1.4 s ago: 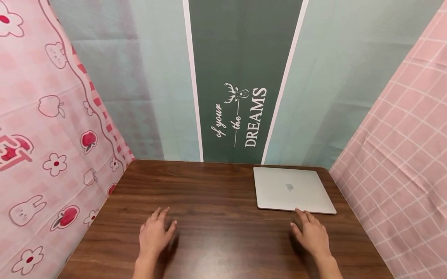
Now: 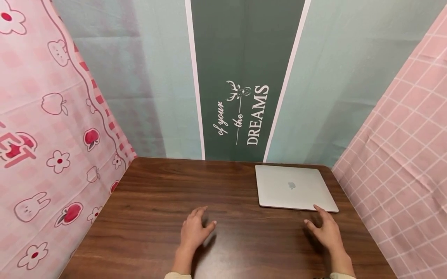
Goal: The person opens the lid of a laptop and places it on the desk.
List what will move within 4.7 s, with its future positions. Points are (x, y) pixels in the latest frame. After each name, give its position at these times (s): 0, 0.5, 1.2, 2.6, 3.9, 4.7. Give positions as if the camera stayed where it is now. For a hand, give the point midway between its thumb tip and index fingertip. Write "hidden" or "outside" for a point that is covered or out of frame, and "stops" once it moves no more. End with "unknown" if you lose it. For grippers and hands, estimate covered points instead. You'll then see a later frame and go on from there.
left hand: (215, 217) (225, 217) (240, 215) (262, 205) (271, 207) (267, 205)
right hand: (317, 216) (323, 213) (334, 212) (338, 206) (336, 209) (336, 211)

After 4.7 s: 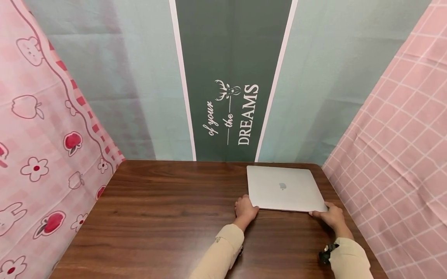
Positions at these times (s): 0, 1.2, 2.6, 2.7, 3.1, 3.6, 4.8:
silver laptop: (284, 188) (280, 193) (272, 200) (271, 200) (268, 202) (263, 204) (247, 207)
left hand: (259, 206) (254, 211) (243, 220) (243, 221) (239, 223) (232, 224) (214, 230)
right hand: (326, 209) (323, 218) (316, 225) (315, 226) (312, 227) (306, 229) (290, 231)

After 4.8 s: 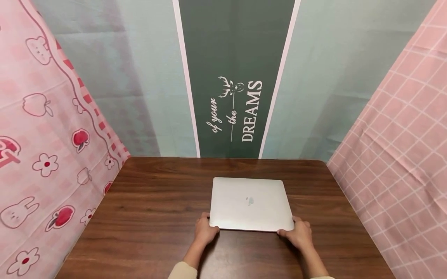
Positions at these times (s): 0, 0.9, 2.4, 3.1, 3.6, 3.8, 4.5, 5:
silver laptop: (250, 204) (238, 207) (231, 211) stops
left hand: (218, 226) (204, 230) (196, 235) (195, 232) stops
right hand: (293, 227) (281, 232) (273, 236) (271, 233) (259, 235) (249, 232) (231, 231) (227, 230)

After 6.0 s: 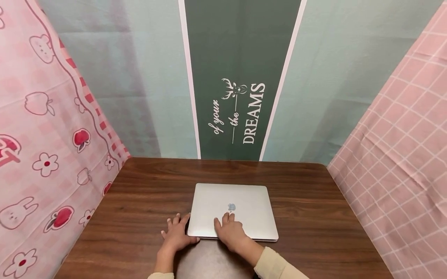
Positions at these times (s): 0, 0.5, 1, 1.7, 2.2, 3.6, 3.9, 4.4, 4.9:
silver laptop: (232, 210) (232, 210) (232, 210) (233, 209) (233, 207) (233, 205) (233, 203) (233, 201) (234, 199)
right hand: (226, 233) (227, 232) (229, 232) (233, 228) (230, 217) (232, 192) (232, 185) (233, 176) (234, 166)

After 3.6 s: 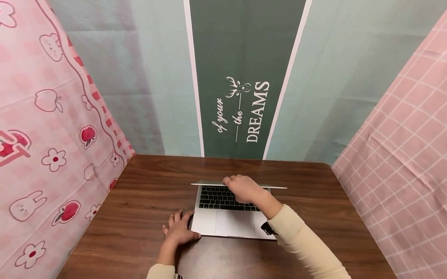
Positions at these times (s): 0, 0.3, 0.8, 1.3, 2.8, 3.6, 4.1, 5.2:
silver laptop: (236, 203) (236, 201) (236, 199) (236, 197) (236, 193) (236, 190) stops
right hand: (235, 190) (235, 183) (236, 174) (238, 165) (239, 149) (240, 145) (241, 142) (242, 141)

